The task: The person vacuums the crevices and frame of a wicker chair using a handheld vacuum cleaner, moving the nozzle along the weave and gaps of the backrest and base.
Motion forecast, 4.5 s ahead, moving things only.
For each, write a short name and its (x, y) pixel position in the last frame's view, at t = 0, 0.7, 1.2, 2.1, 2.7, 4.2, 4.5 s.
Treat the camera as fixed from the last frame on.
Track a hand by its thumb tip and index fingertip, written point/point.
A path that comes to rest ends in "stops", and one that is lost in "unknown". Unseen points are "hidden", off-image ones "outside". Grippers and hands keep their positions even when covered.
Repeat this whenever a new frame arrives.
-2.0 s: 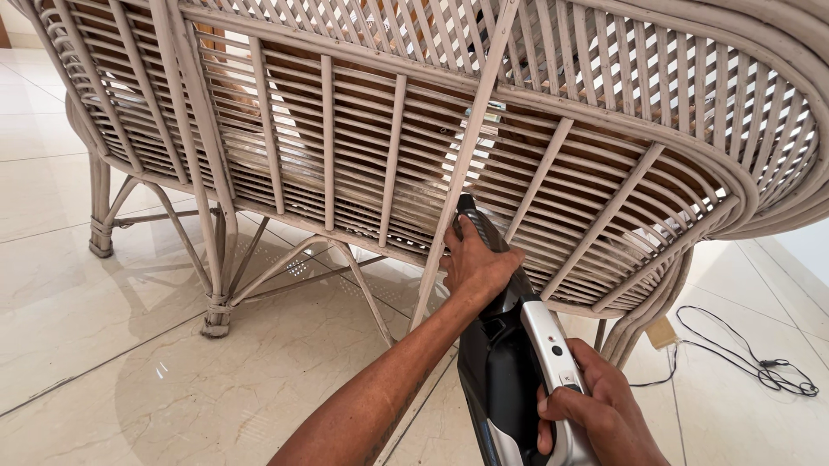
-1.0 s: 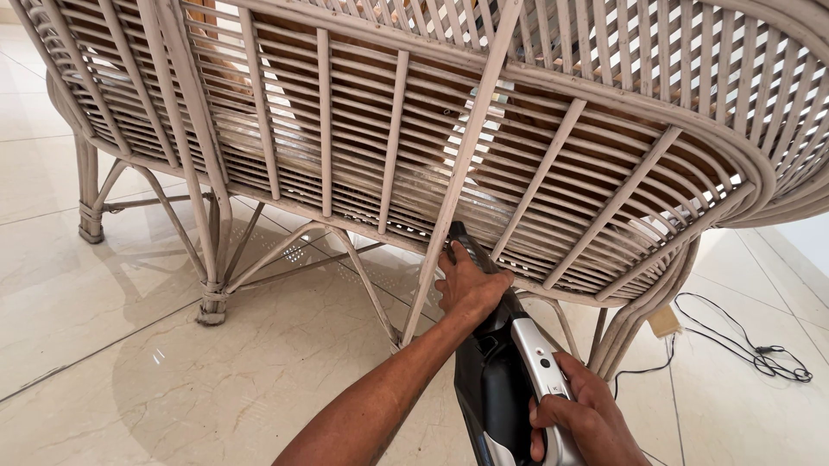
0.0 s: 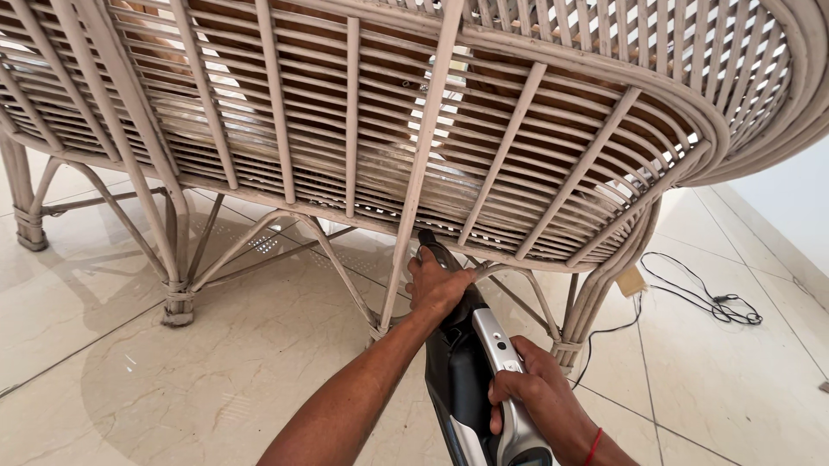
black and silver handheld vacuum cleaner: (474, 347) (499, 350) (519, 340) (553, 309) (569, 283) (583, 225) (583, 215)
left hand: (476, 276)/(420, 248) (507, 276)/(451, 243) (530, 255)/(480, 213) (579, 197)/(512, 141) (600, 161)/(528, 95) (627, 79)/outside (624, 70)/outside
right hand: (493, 383)/(487, 364) (516, 393)/(515, 372) (539, 389)/(542, 372) (571, 384)/(576, 331) (588, 366)/(594, 307) (609, 313)/(609, 253) (619, 249)/(603, 222)

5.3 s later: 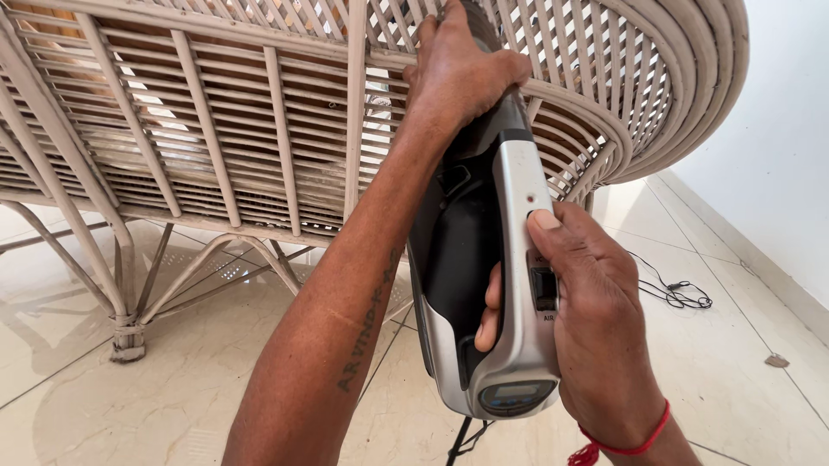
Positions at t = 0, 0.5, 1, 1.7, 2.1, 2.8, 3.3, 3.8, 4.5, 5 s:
black and silver handheld vacuum cleaner: (491, 215) (470, 213) (465, 212) (471, 207) (504, 213) (581, 238) (625, 260) (646, 280) (639, 302) (631, 312)
left hand: (515, 85)/(454, 10) (490, 86)/(424, 9) (492, 89)/(434, 11) (501, 84)/(439, 3) (537, 87)/(483, 19) (616, 110)/(554, 46) (672, 136)/(607, 76) (696, 172)/(638, 113) (682, 216)/(632, 164) (670, 232)/(626, 186)
right hand: (545, 218)/(510, 241) (525, 283)/(485, 203) (510, 269)/(476, 199) (520, 243)/(500, 184) (558, 250)/(525, 204) (649, 276)/(614, 228) (683, 296)/(666, 249) (690, 309)/(688, 272) (671, 324)/(670, 296) (661, 332)/(663, 309)

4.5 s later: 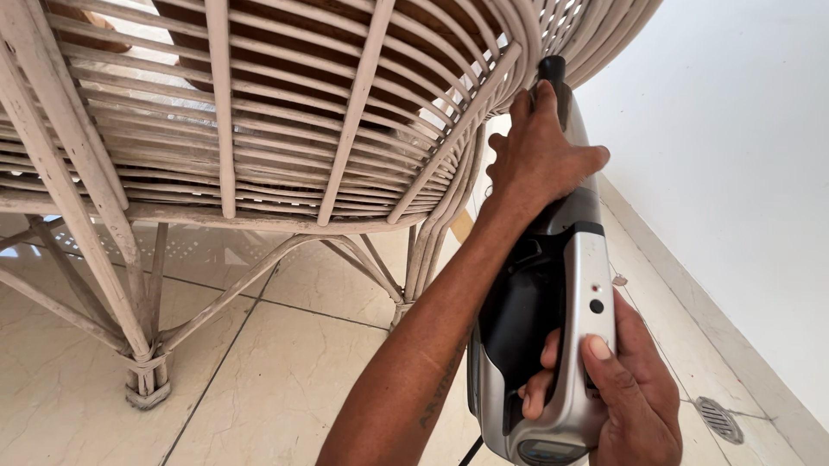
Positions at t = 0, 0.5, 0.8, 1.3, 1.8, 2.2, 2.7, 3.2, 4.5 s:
black and silver handheld vacuum cleaner: (547, 287) (533, 294) (524, 295) (506, 291) (511, 286) (524, 286) (527, 297) (538, 315) (484, 337)
left hand: (601, 163)/(541, 85) (580, 182)/(529, 118) (565, 188)/(515, 128) (543, 192)/(493, 131) (552, 182)/(502, 122) (570, 171)/(514, 102) (574, 167)/(514, 94) (589, 171)/(520, 85) (533, 138)/(436, 18)
right hand: (600, 338)/(589, 283) (578, 336)/(574, 292) (567, 333)/(562, 293) (544, 325)/(535, 286) (547, 326)/(536, 283) (570, 339)/(552, 287) (590, 364)/(570, 298) (609, 398)/(583, 321) outside/(553, 348)

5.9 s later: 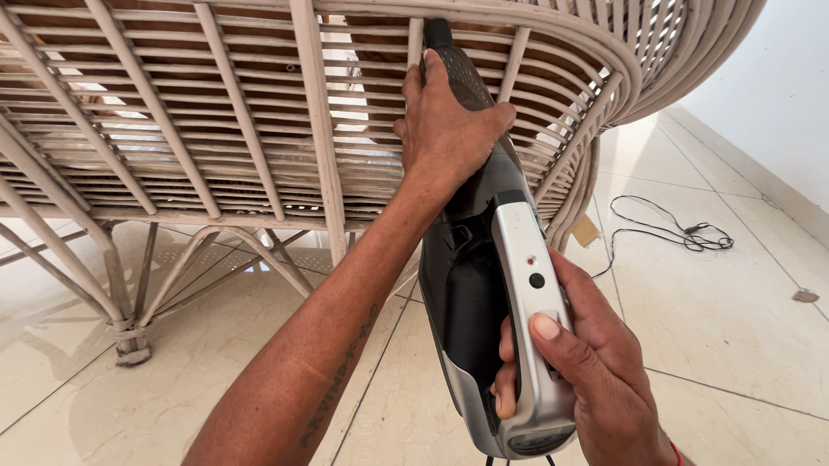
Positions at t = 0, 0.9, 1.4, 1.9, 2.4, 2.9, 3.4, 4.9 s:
black and silver handheld vacuum cleaner: (492, 261) (413, 245) (396, 247) (392, 272) (392, 296) (390, 314) (393, 331) (415, 351)
left hand: (507, 120)/(425, 57) (420, 111)/(340, 55) (400, 123)/(325, 73) (402, 154)/(333, 103) (403, 185)/(343, 140) (401, 211)/(345, 172) (400, 240)/(351, 208) (427, 274)/(380, 243)
right hand: (549, 316)/(530, 254) (454, 289)/(444, 231) (428, 286)/(422, 238) (420, 315)/(414, 268) (412, 328)/(410, 283) (404, 340)/(404, 299) (400, 345)/(404, 322) (425, 364)/(427, 341)

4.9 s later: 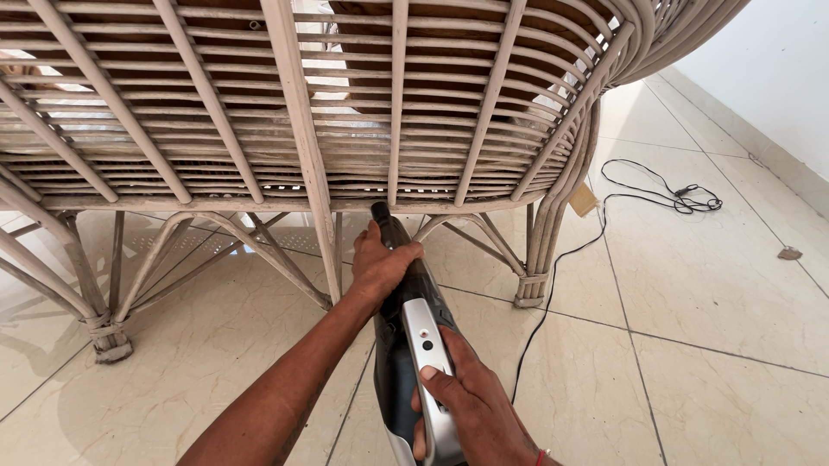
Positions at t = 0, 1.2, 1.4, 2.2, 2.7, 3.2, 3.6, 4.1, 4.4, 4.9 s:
black and silver handheld vacuum cleaner: (413, 340) (410, 324) (408, 312) (415, 267) (449, 251) (472, 245) (470, 260) (465, 282) (465, 292) (461, 314)
left hand: (421, 255)/(368, 223) (420, 221)/(373, 180) (420, 204)/(358, 152) (441, 115)/(350, 37) (472, 88)/(381, 7) (495, 85)/(414, 10) (489, 115)/(410, 50) (479, 145)/(405, 92) (478, 167)/(403, 112) (470, 203)/(405, 155)
right hand: (427, 362)/(426, 332) (416, 349)/(427, 316) (420, 347)/(428, 304) (445, 327)/(441, 261) (491, 320)/(484, 252) (516, 313)/(510, 241) (514, 324)/(504, 254) (509, 337)/(500, 280) (504, 346)/(498, 290) (494, 357)/(493, 312)

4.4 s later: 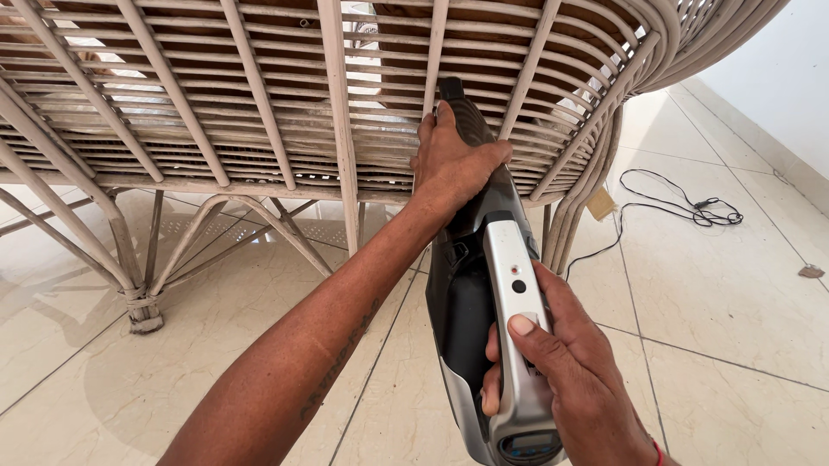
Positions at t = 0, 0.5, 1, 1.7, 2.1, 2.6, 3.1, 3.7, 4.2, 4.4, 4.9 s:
black and silver handheld vacuum cleaner: (488, 273) (482, 296) (477, 308) (476, 315) (477, 313) (498, 309) (524, 298) (548, 269) (572, 248) (584, 243) (619, 234)
left hand: (506, 159)/(437, 107) (495, 194)/(435, 148) (490, 217)/(433, 177) (487, 227)/(429, 188) (486, 232)/(435, 193) (509, 229)/(457, 190) (535, 207)/(478, 164) (571, 147)/(519, 104) (594, 105)/(556, 109) (602, 101)/(566, 109) (637, 99)/(598, 91)
right hand: (525, 317)/(520, 272) (513, 331)/(512, 295) (503, 337)/(502, 306) (499, 337)/(492, 309) (502, 338)/(497, 309) (523, 333)/(517, 307) (557, 325)/(547, 293) (596, 315)/(579, 259) (626, 304)/(608, 239) (640, 305)/(621, 238) (678, 291)/(655, 232)

